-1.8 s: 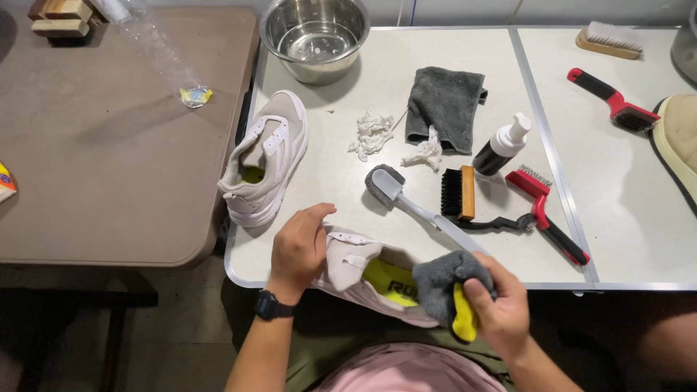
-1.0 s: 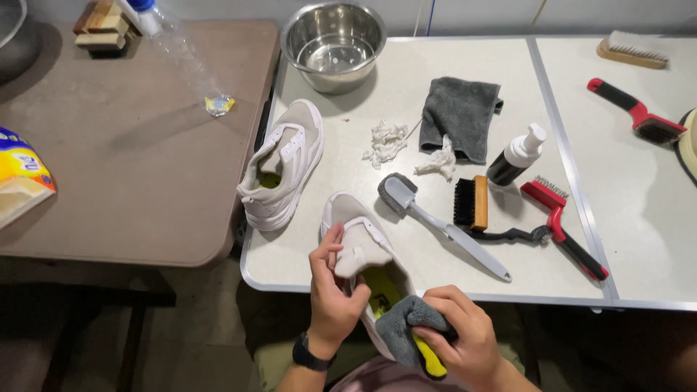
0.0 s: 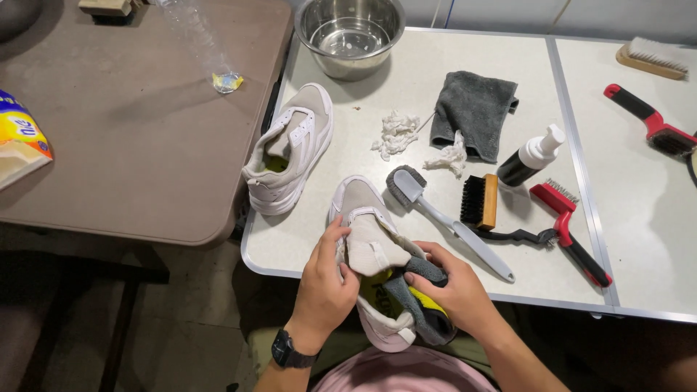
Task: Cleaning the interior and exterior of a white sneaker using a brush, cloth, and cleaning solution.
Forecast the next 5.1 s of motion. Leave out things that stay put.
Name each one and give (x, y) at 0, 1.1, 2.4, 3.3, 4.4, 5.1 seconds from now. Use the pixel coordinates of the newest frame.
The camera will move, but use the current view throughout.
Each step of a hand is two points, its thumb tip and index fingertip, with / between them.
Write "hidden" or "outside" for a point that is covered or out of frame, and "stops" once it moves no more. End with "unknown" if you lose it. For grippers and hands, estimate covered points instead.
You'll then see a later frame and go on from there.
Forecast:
white sneaker: (372, 261) (374, 257) (365, 258) (368, 227) (375, 229) (386, 238)
gray and yellow cloth: (423, 298) (419, 300) (388, 237) (455, 222) (452, 234) (459, 244)
left hand: (339, 269)/(349, 230) (359, 266)/(385, 248) (326, 251)/(355, 243) (336, 207)/(365, 215) (358, 215)/(337, 246) (366, 238)/(370, 231)
right hand: (409, 276)/(406, 250) (406, 282)/(407, 254) (383, 256)/(370, 240) (478, 210)/(469, 200) (466, 229)/(460, 212) (472, 233)/(467, 219)

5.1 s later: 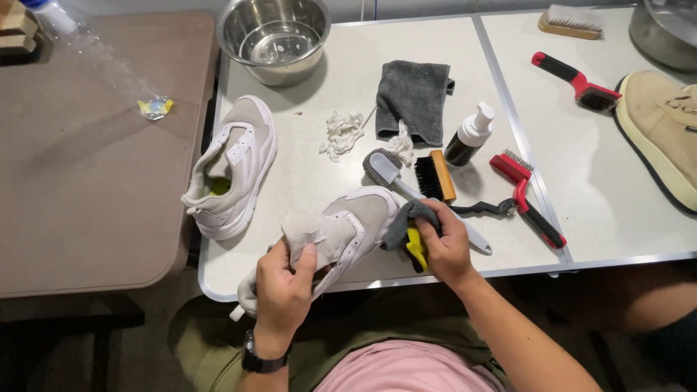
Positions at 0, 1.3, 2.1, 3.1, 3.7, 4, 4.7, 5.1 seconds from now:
white sneaker: (332, 242) (326, 256) (318, 260) (316, 252) (316, 252) (313, 254) (311, 264) (307, 265)
gray and yellow cloth: (411, 232) (533, 147) stops
foam cleaner pump bottle: (469, 136) (409, 232) (378, 245) (365, 249) (366, 251) (374, 243) (360, 246) (367, 235)
left hand: (310, 246)/(316, 237) (320, 249)/(321, 231) (316, 271)/(318, 251) (309, 268)/(321, 236) (311, 266)/(326, 235) (310, 266)/(325, 238) (320, 268)/(326, 243) (321, 269)/(326, 241)
right hand: (421, 219)/(415, 206) (381, 249)/(413, 180) (364, 264)/(359, 215) (362, 272)/(346, 228) (357, 272)/(347, 232) (361, 266)/(353, 209) (351, 264)/(326, 217) (364, 255)/(336, 215)

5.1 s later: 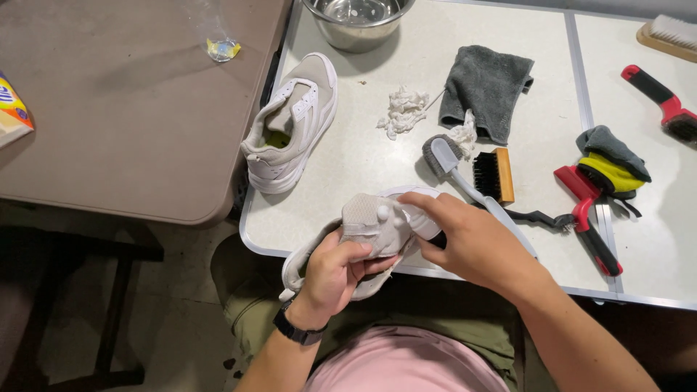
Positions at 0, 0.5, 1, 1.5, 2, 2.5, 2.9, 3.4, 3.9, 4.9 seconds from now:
white sneaker: (357, 237) (367, 230) (369, 232) (371, 231) (376, 232) (402, 227) (396, 230) (392, 231) (377, 233) (372, 234)
foam cleaner pump bottle: (421, 221) (412, 255) (415, 254) (421, 254) (468, 252) (578, 154) (572, 150) stops
wooden brush with black bristles: (494, 175) (494, 175) (494, 175) (494, 175) (494, 175) (494, 175) (494, 175) (490, 172) (477, 192) (423, 226)
left hand: (372, 245)/(379, 218) (358, 218)/(385, 211) (358, 220)/(385, 210) (359, 222)/(384, 210) (355, 223)/(377, 203) (394, 195)/(411, 206) (379, 218)/(394, 212) (378, 210)/(386, 193) (377, 208)/(389, 193) (372, 203)/(399, 207)
right hand: (421, 240)/(400, 194) (405, 273)/(399, 228) (407, 271)/(404, 229) (413, 270)/(413, 230) (452, 269)/(472, 198) (558, 157)/(621, 114) (561, 153)/(634, 115) (505, 207)/(491, 152) (477, 242)/(501, 138) (431, 273)/(421, 189)

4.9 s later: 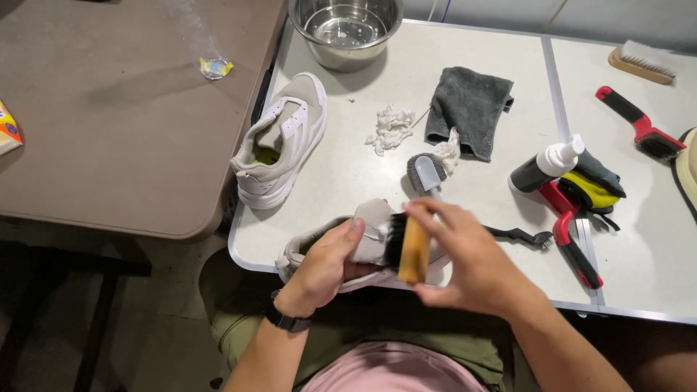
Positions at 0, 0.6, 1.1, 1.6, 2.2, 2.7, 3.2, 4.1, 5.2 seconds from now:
white sneaker: (359, 250) (355, 248) (354, 247) (349, 249) (343, 250) (347, 250) (347, 252) (346, 256) (352, 255)
wooden brush with black bristles: (408, 243) (390, 245) (398, 218) (394, 226) (380, 251) (381, 236) (388, 220) (389, 246) (406, 222)
left hand: (359, 220)/(385, 224) (356, 216)/(373, 236) (361, 219)/(392, 221) (345, 213)/(390, 206) (358, 220)/(379, 224) (356, 252)/(380, 239) (378, 262)/(389, 215) (369, 272)/(390, 219) (376, 269)/(381, 213)
right hand: (416, 288)/(405, 207) (392, 290)/(389, 204) (388, 259)/(406, 169) (393, 268)/(402, 180) (387, 294)/(364, 212) (389, 284)/(369, 179) (392, 264)/(383, 170) (394, 288)/(374, 200) (403, 268)/(416, 187)

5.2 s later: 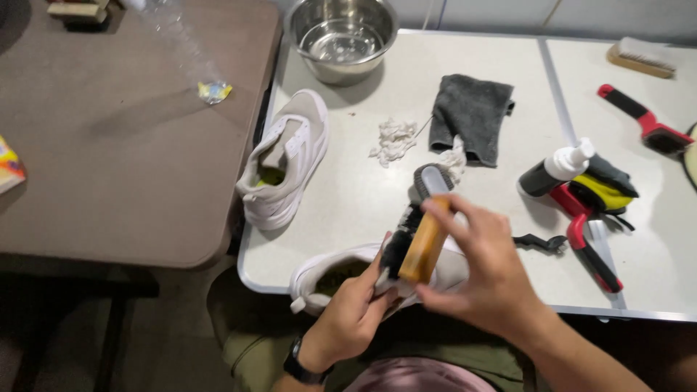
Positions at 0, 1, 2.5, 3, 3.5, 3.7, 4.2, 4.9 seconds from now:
white sneaker: (365, 277) (368, 272) (375, 249) (381, 241) (375, 244) (372, 246) (364, 254) (370, 254)
wooden brush with black bristles: (418, 241) (409, 276) (356, 22) (337, 40) outside (351, 18) (411, 229) (407, 266)
left hand: (391, 290)/(391, 232) (376, 282)/(393, 218) (383, 243)/(390, 207) (396, 247)/(400, 207) unknown
right hand: (418, 287)/(427, 206) (410, 328)/(409, 237) (342, 37)/outside (323, 49)/(337, 7) outside (340, 26)/outside (406, 273)/(420, 201) (408, 292)/(423, 216)

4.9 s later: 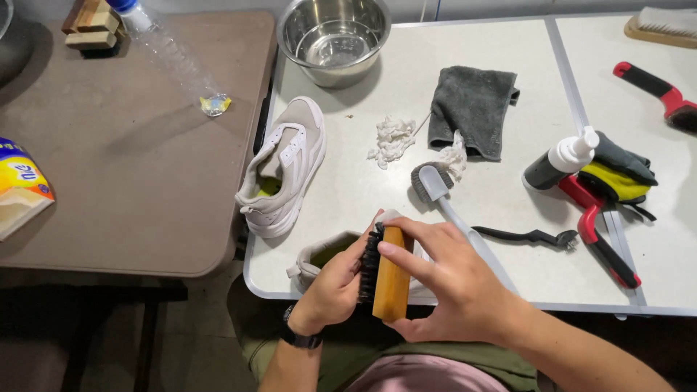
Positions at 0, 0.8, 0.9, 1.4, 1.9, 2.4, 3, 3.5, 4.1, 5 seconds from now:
white sneaker: (354, 259) (360, 255) (360, 259) (365, 256) (366, 256) (371, 254) (352, 263) (357, 265) (355, 259) (370, 249)
wooden brush with black bristles: (386, 271) (393, 280) (410, 240) (412, 271) (417, 251) (412, 218) (385, 243) (398, 221) (386, 279) (370, 289)
left hand: (373, 265)/(381, 216) (374, 265)/(374, 217) (375, 262)/(375, 213) (371, 258)/(372, 211) (369, 257)/(370, 215) (371, 258)/(372, 214) (371, 262)/(372, 209) (375, 263)/(369, 210) (364, 271)/(370, 215) (355, 232)/(371, 209)
right hand: (392, 296)/(394, 222) (399, 305)/(395, 226) (408, 289)/(410, 205) (418, 305)/(426, 224) (418, 286)/(428, 199) (410, 262)/(428, 173) (391, 271)/(401, 178) (392, 263)/(406, 173) (399, 309)/(400, 215) (379, 317)/(355, 244)

